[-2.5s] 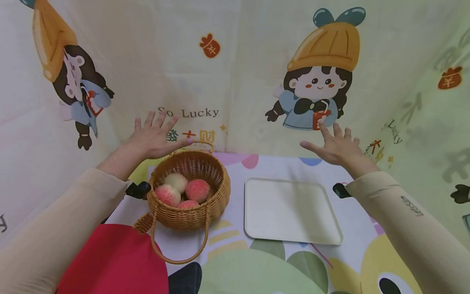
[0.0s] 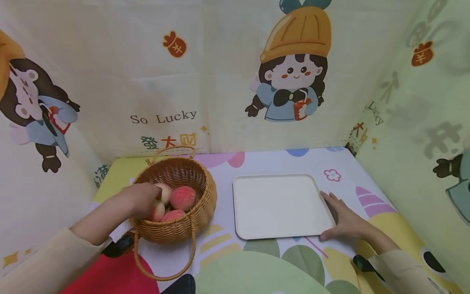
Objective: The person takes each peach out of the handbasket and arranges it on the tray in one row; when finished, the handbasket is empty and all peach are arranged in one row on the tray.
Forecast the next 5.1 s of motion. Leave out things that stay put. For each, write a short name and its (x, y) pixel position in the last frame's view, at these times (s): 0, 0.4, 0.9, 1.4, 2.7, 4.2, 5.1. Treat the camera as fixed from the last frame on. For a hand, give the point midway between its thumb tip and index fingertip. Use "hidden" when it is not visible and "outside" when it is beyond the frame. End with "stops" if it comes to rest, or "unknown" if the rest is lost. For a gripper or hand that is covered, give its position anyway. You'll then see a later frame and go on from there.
pink and cream peach: (156, 211) (167, 198) (181, 177) (228, 173) (247, 198) (248, 202) (248, 202)
left hand: (153, 210) (167, 202) (180, 175) (227, 169) (248, 197) (177, 182) (185, 199)

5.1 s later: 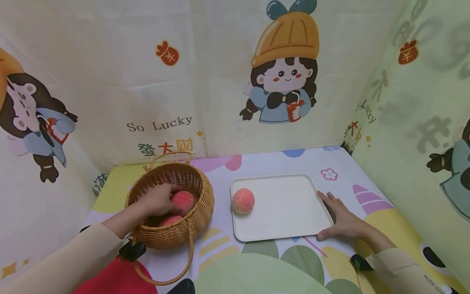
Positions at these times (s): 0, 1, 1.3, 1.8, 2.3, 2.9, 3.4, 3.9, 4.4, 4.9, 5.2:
pink and cream peach: (183, 202) (182, 170) (212, 163) (254, 175) (265, 191) (266, 199) stops
left hand: (182, 203) (183, 166) (213, 159) (257, 174) (269, 192) (269, 201) (266, 201) (210, 176) (164, 192) (158, 204) (159, 205)

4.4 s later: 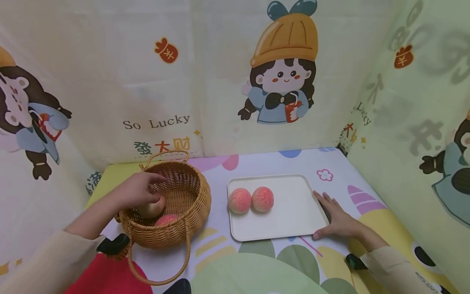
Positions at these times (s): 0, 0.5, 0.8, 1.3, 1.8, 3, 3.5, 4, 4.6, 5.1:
pink and cream peach: (152, 206) (153, 205) (155, 206) (168, 182) (205, 163) (288, 194) (289, 196) stops
left hand: (161, 191) (155, 203) (156, 205) (168, 176) (207, 161) (289, 195) (292, 196) (288, 193) (201, 185) unknown

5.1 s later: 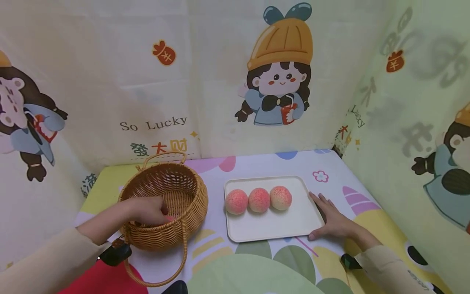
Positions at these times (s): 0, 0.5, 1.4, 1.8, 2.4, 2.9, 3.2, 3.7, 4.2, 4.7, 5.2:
pink and cream peach: (167, 219) (169, 215) (191, 166) (235, 162) (287, 180) (303, 184) (303, 190) (304, 195) stops

